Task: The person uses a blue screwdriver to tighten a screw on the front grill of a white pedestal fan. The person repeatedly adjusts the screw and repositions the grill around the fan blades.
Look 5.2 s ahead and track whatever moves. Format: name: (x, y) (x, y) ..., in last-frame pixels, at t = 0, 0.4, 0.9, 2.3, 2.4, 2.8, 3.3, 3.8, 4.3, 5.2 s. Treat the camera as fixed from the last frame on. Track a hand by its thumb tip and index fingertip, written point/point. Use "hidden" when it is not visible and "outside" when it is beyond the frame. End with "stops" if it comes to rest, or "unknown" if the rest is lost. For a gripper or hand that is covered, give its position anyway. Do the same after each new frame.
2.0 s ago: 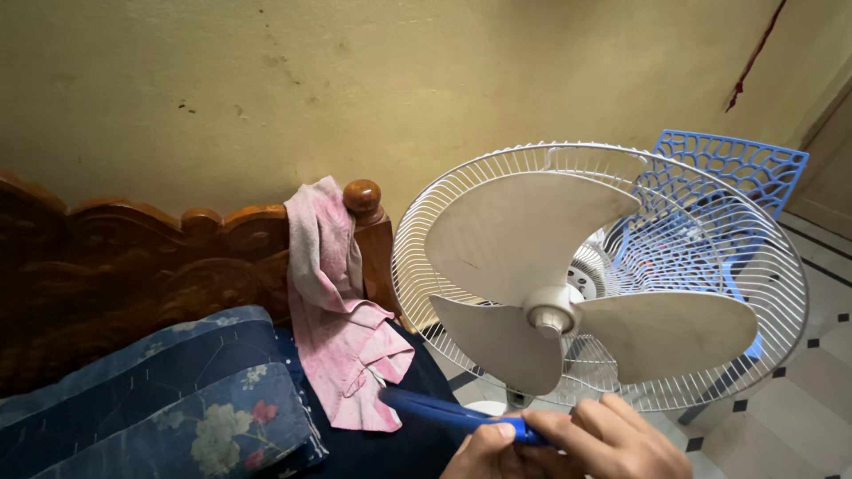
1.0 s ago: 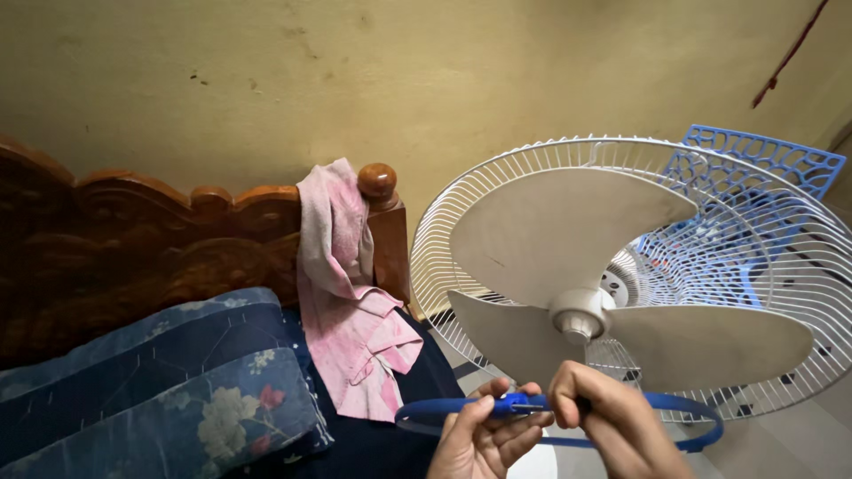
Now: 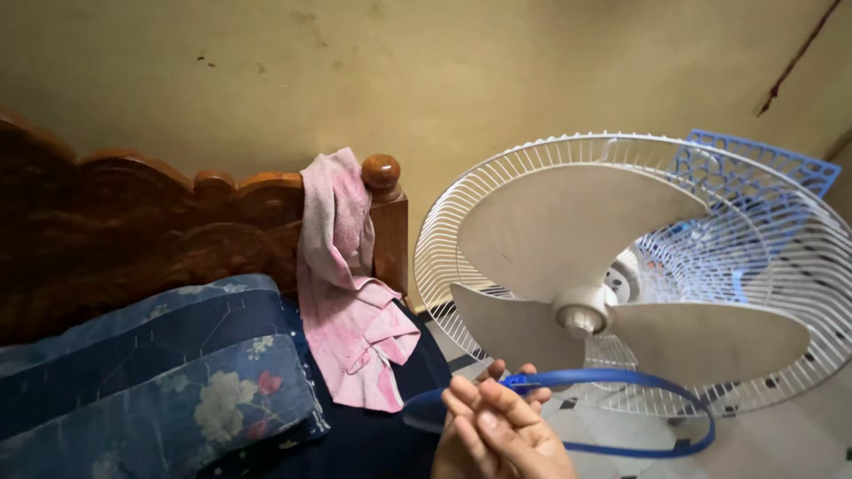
blue plastic fan grill ring: (556, 397) (554, 403) (553, 401) (551, 401) (551, 400) (552, 399) (544, 403) (539, 406) stops
left hand: (483, 390)/(502, 372) (485, 394)/(501, 378) (484, 397)/(501, 381) (483, 396)/(501, 381) (483, 395)/(500, 380) (485, 397)/(501, 383) (489, 395)/(502, 378) (491, 398)/(501, 382) (490, 401)/(499, 387) (493, 399)/(498, 389)
right hand: (488, 415)/(477, 376) (542, 426)/(542, 385) (549, 424)/(549, 402) (575, 411)/(546, 392) (573, 412)/(550, 385) (556, 423)/(564, 392) (555, 417)/(552, 389) (550, 414)/(555, 391) (546, 409)/(555, 392) (553, 400)/(567, 395)

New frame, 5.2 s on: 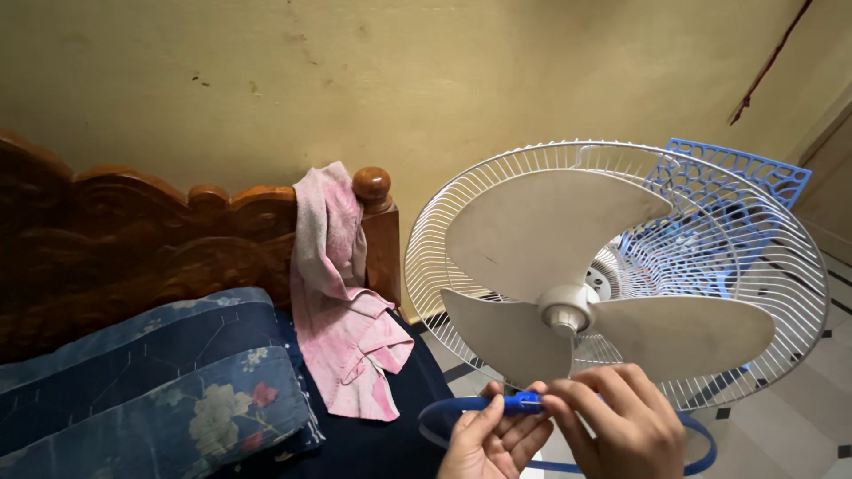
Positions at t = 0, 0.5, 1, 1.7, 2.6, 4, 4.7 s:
blue plastic fan grill ring: (538, 406) (532, 394) (525, 386) (522, 387) (525, 388) (531, 396) (531, 397)
left hand: (493, 397)/(498, 387) (483, 389)/(487, 379) (480, 381)/(485, 373) (478, 383)/(484, 373) (479, 385)/(484, 376) stops
right hand: (551, 394)/(564, 389) (538, 398)/(549, 370) (530, 388)/(546, 366) (532, 387)/(543, 371) (535, 392)/(546, 377) (529, 394)/(555, 385) (535, 402)/(551, 373)

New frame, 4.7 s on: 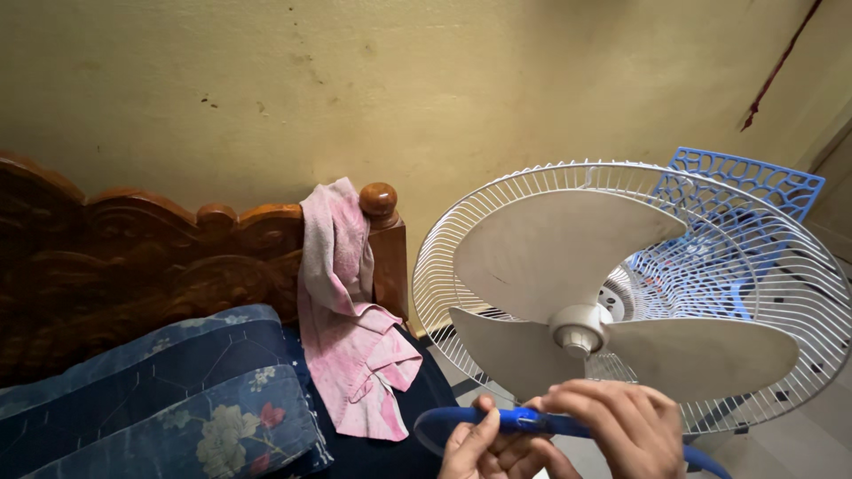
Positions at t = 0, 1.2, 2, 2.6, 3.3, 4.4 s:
blue plastic fan grill ring: (538, 423) (544, 438) (535, 430) (528, 412) (517, 406) (516, 403)
left hand: (487, 411)/(492, 401) (494, 425)/(498, 411) (485, 417)/(491, 406) (480, 405)/(483, 394) (475, 403)/(475, 392) (482, 382)/(533, 382)
right hand: (541, 431)/(556, 401) (565, 460)/(565, 431) (551, 445)/(558, 421) (547, 427)/(553, 408) (520, 406)/(533, 394) (539, 406)/(537, 380)

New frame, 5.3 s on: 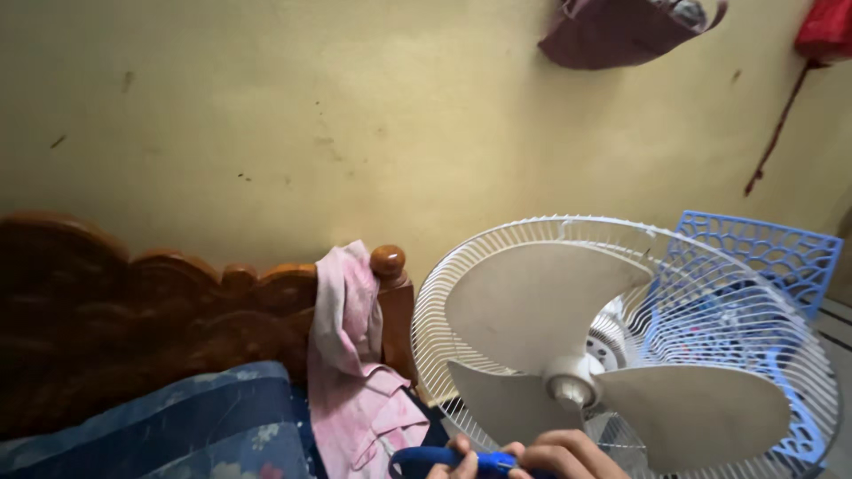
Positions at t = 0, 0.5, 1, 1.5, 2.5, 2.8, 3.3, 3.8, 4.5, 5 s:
blue plastic fan grill ring: (503, 464) (506, 463) (507, 459) (511, 468) (506, 472) (503, 472) outside outside outside outside
left hand: (475, 445)/(518, 442) (465, 451)/(465, 439) (468, 454)/(468, 440) (472, 459)/(470, 446) (466, 464)/(466, 452) (466, 465)/(464, 452) (470, 465)/(466, 451) outside/(473, 468) outside outside/(486, 470)
right hand: (512, 460)/(526, 451) (516, 472)/(529, 443) (518, 463)/(524, 450) (512, 473)/(526, 457) (515, 477)/(521, 463) (515, 474)/(525, 462) outside/(528, 449) outside outside outside/(565, 478)

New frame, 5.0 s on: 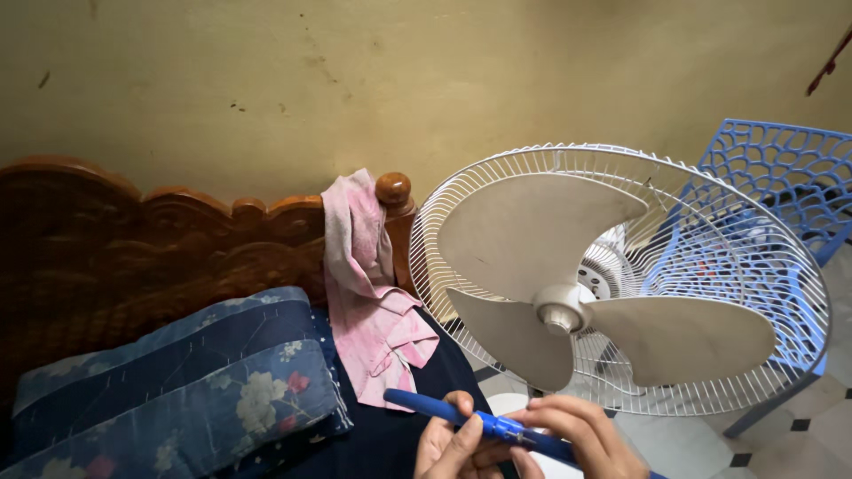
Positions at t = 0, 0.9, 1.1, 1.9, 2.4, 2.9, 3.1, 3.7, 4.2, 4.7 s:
blue plastic fan grill ring: (514, 432) (496, 425) (493, 425) (492, 424) (486, 429) stops
left hand: (471, 422)/(468, 407) (463, 421)/(457, 405) (460, 422)/(455, 406) (461, 422)/(456, 408) (458, 425)/(452, 409) (456, 424)/(445, 414) (456, 425)/(446, 415) (450, 420)/(443, 413) (459, 426)/(448, 414) (462, 423)/(450, 412)
right hand: (519, 442)/(533, 419) (501, 432)/(512, 417) (501, 436)/(510, 424) (498, 431)/(508, 420) (513, 444)/(507, 426) (509, 443)/(510, 437) (495, 438)/(510, 429) (498, 435)/(502, 421) (495, 433)/(500, 429) (490, 432)/(498, 423)

